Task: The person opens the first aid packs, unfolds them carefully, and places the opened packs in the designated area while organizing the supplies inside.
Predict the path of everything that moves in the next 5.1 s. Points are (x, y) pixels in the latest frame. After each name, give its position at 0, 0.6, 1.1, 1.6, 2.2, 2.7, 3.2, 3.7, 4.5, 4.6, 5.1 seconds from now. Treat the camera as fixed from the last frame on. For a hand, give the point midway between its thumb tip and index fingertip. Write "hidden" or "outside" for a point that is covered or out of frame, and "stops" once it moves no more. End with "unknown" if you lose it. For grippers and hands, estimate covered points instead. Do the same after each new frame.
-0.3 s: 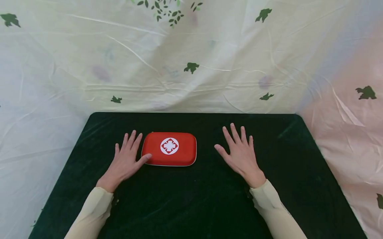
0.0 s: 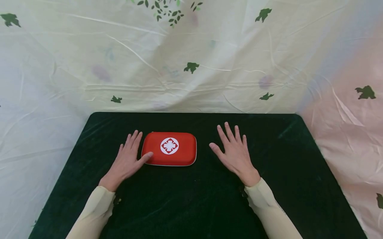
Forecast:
red zippered first aid case: (169, 148) (169, 148) (170, 148) (171, 148) (181, 146) stops
left hand: (148, 142) (150, 141) (149, 142) (150, 142) (159, 142) (159, 143) (159, 129) (163, 126) (160, 130) (160, 133) (159, 134)
right hand: (215, 135) (196, 140) (192, 142) (192, 143) (201, 141) (201, 142) (191, 145) (190, 146) unknown

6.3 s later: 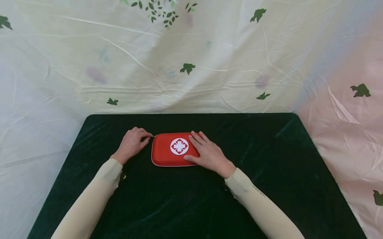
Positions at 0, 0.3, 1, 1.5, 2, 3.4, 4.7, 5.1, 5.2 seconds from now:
left hand: (151, 137) (150, 138) (148, 141) (147, 144) (147, 148) (147, 157) (147, 165) stops

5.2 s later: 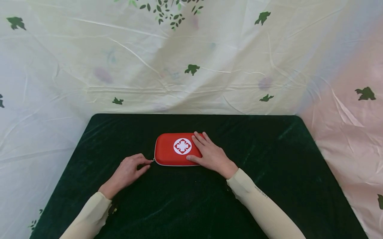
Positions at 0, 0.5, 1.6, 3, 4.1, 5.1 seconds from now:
red zippered first aid case: (183, 149) (182, 149) (183, 149) (191, 151) stops
left hand: (152, 166) (153, 168) (157, 166) (169, 137) stops

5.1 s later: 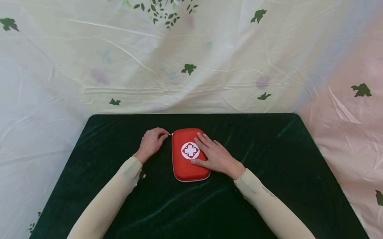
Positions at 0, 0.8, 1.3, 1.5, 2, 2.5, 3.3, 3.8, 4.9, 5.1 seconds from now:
left hand: (169, 135) (167, 139) (167, 141) (167, 142) (167, 145) (168, 149) (168, 153) (169, 153) (168, 158) (168, 159)

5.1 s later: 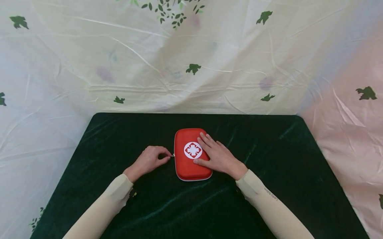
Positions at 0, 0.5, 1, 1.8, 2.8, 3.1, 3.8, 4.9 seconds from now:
left hand: (171, 158) (171, 161) (171, 164) (172, 168) (172, 172) (172, 174) (173, 178) (172, 173)

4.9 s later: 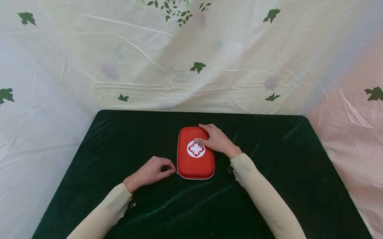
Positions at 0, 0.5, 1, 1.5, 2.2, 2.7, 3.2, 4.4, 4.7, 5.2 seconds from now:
red zippered first aid case: (196, 151) (200, 152) (205, 154) stops
left hand: (176, 171) (174, 162) (176, 151) (179, 140) (182, 137) (182, 138) (180, 139) (177, 143) stops
right hand: (199, 133) (212, 135) (224, 142) (230, 147) (231, 149) (217, 148) (207, 152) unknown

